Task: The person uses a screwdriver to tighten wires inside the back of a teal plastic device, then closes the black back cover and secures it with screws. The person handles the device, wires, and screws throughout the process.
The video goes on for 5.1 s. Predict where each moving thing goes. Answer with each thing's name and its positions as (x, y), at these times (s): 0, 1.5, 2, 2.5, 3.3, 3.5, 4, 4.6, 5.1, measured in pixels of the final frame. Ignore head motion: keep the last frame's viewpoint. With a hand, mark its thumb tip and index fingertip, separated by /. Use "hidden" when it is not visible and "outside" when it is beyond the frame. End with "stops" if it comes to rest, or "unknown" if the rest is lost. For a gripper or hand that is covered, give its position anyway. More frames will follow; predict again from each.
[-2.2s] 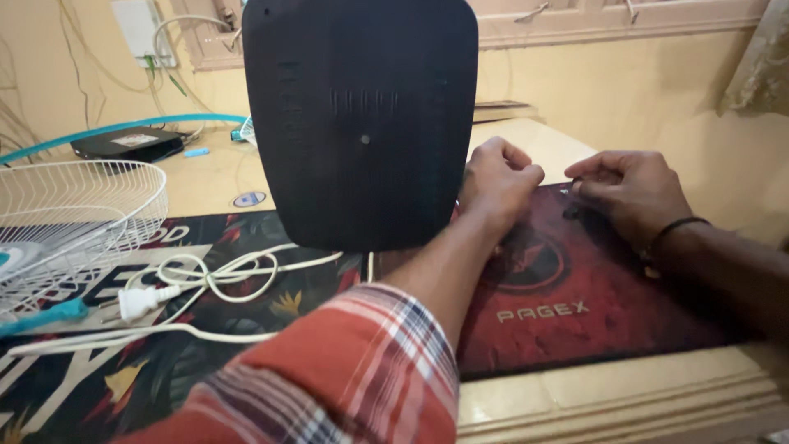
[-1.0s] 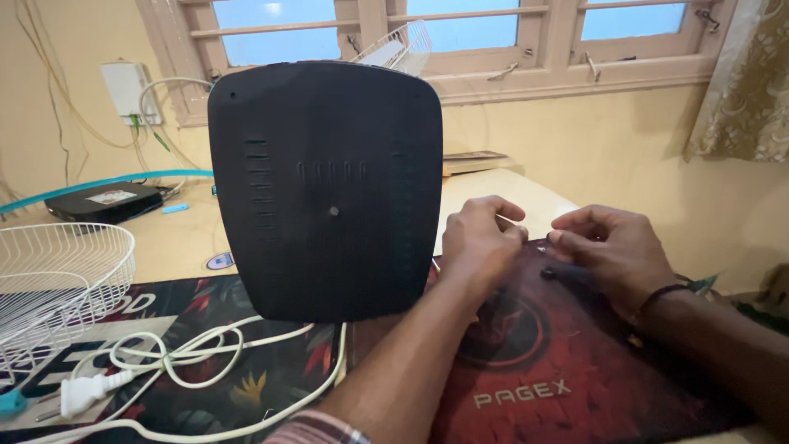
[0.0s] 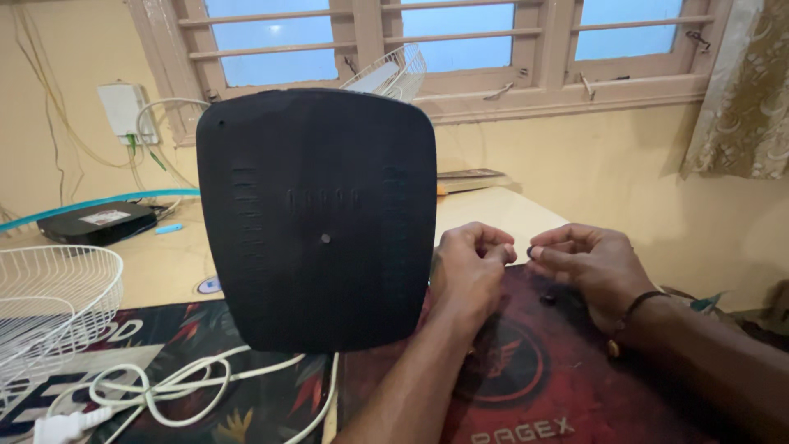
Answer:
small black rubber foot: (533, 253) (520, 244) (514, 243) (513, 244) (510, 236) (507, 238) (518, 247) (524, 250) (517, 244)
left hand: (506, 246)/(507, 244) (514, 248)/(496, 240) (507, 246)/(502, 247) (508, 246)/(505, 248) (506, 231)/(499, 229) (502, 234)/(496, 228) (513, 244)/(515, 242) (522, 247)/(523, 242) (511, 241)/(514, 241)
right hand: (538, 254)/(536, 246) (539, 244)/(535, 235) (530, 252)/(526, 235) (528, 251)/(524, 238) (531, 246)/(536, 228) (535, 240)/(541, 227) (535, 242)/(540, 235) (534, 243)/(530, 241) (528, 249)/(522, 242)

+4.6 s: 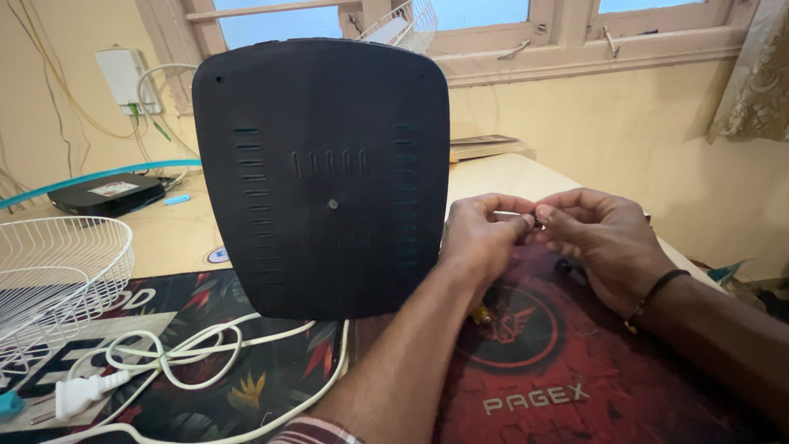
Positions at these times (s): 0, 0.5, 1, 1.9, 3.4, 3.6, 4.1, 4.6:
teal fan base with black cover: (325, 183) (325, 183) (325, 183) (325, 183) (344, 205) stops
small black rubber foot: (536, 221) (529, 215) (535, 214) (548, 163) (436, 105) (433, 105) (419, 96) (412, 91)
left hand: (535, 218)/(536, 212) (523, 212)/(526, 212) (526, 219)/(530, 213) (534, 157)/(543, 155) (391, 137)/(360, 60) (396, 137)/(354, 48) (397, 125)/(348, 53) (396, 127)/(348, 61)
right hand: (547, 214)/(543, 212) (541, 220)/(535, 212) (543, 220)/(540, 216) (554, 169)/(547, 166) (440, 115)/(438, 115) (432, 114)/(433, 114) (420, 107)/(422, 104) (416, 103)/(427, 102)

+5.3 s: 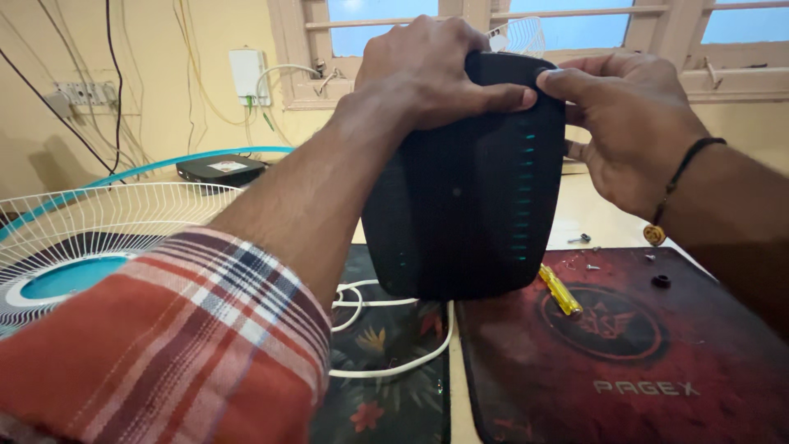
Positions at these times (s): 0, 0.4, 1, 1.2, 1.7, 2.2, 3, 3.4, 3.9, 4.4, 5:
yellow screwdriver: (557, 289) (557, 289) (557, 289) (557, 289) (557, 289) (557, 289) (566, 289) (583, 217) (631, 124) (620, 88) (603, 95)
small black rubber foot: (542, 76) (540, 74) (541, 82) (544, 76) (538, 70) (540, 73) (531, 68) stops
left hand: (530, 113)/(480, 54) (530, 107)/(478, 47) (519, 114)/(491, 80) (529, 106)/(506, 61) (522, 95)/(499, 43) (526, 96)/(501, 53) (523, 92)/(491, 44) (520, 97)/(487, 52) (524, 93)/(488, 49) (523, 92)/(488, 49) (525, 96)/(493, 60)
right hand: (550, 78)/(556, 74) (551, 82)/(554, 78) (552, 86)/(553, 84) (550, 81)/(554, 79) (543, 75)/(551, 70) (551, 87)/(553, 83) (552, 281)/(568, 279) (585, 218)/(581, 235) (629, 159)/(625, 134) (614, 119)/(600, 99) (599, 114)/(583, 85)

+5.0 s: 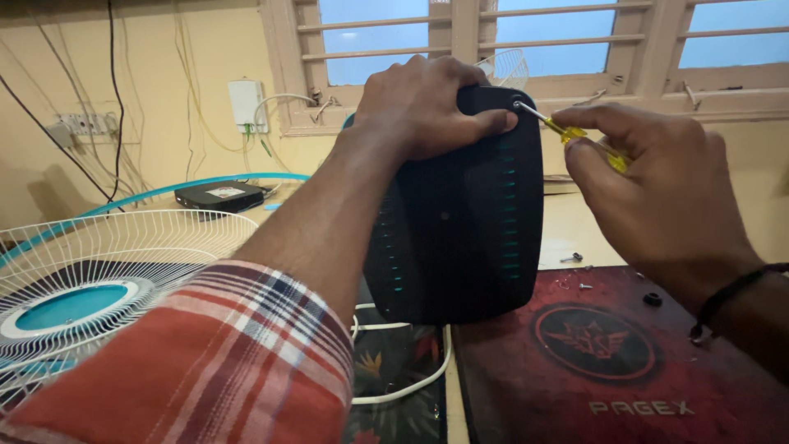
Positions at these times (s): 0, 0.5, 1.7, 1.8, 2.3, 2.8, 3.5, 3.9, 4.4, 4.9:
yellow screwdriver: (576, 138) (570, 133) (585, 140) (580, 130) (585, 143) (586, 133) (584, 130) (598, 116) (594, 148) (593, 132)
right hand: (578, 148)/(563, 121) (571, 139)/(561, 119) (601, 121)/(612, 135) (600, 125)/(584, 120) (580, 138)/(584, 115) (573, 130)/(582, 113) (598, 118)/(584, 139) (617, 125)/(636, 108) (582, 134)/(592, 120) (573, 120)/(594, 110)

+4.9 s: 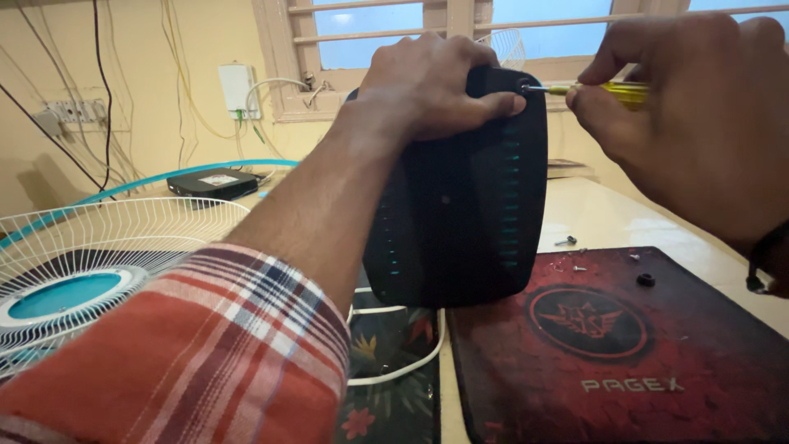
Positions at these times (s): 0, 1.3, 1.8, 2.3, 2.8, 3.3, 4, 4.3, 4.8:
yellow screwdriver: (600, 92) (608, 106) (605, 102) (597, 98) (576, 94) (560, 128) (587, 122) (585, 106) (566, 107)
right hand: (574, 96)/(596, 85) (581, 108)/(594, 90) (581, 104)/(594, 86) (575, 103)/(596, 85) (590, 90)/(607, 104) (575, 121)/(542, 146) (588, 115)/(590, 123) (581, 122)/(580, 99) (575, 108)/(573, 98)

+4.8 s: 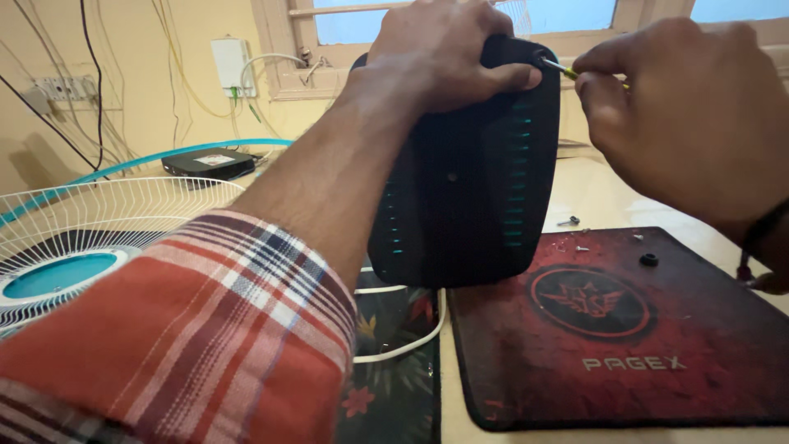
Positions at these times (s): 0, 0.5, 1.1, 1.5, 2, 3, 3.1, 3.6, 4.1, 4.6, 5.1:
yellow screwdriver: (577, 76) (589, 85) (630, 76) (616, 76) (593, 79) (611, 95) (598, 75) (614, 66) (614, 67) (612, 65) (613, 58)
small silver screw: (542, 58) (538, 57) (537, 54) (539, 54) (538, 56) (540, 56) (540, 57) (532, 46) (535, 49) (537, 47) (542, 53)
left hand: (532, 81)/(501, 40) (530, 81)/(499, 47) (528, 81)/(499, 34) (528, 80)/(499, 34) (532, 79)/(500, 42) (532, 79)/(504, 35) (533, 81)/(502, 40) (530, 70)/(496, 20) (532, 74)/(496, 36) stops
right hand: (587, 77)/(584, 67) (602, 71)/(563, 94) (607, 83)/(613, 58) (595, 81)/(597, 62) (589, 85)/(590, 72) (614, 75)/(582, 86) (621, 81)/(605, 75) (594, 76)/(606, 52) (600, 70)/(600, 48) (599, 76)/(596, 55) (596, 55)/(598, 53)

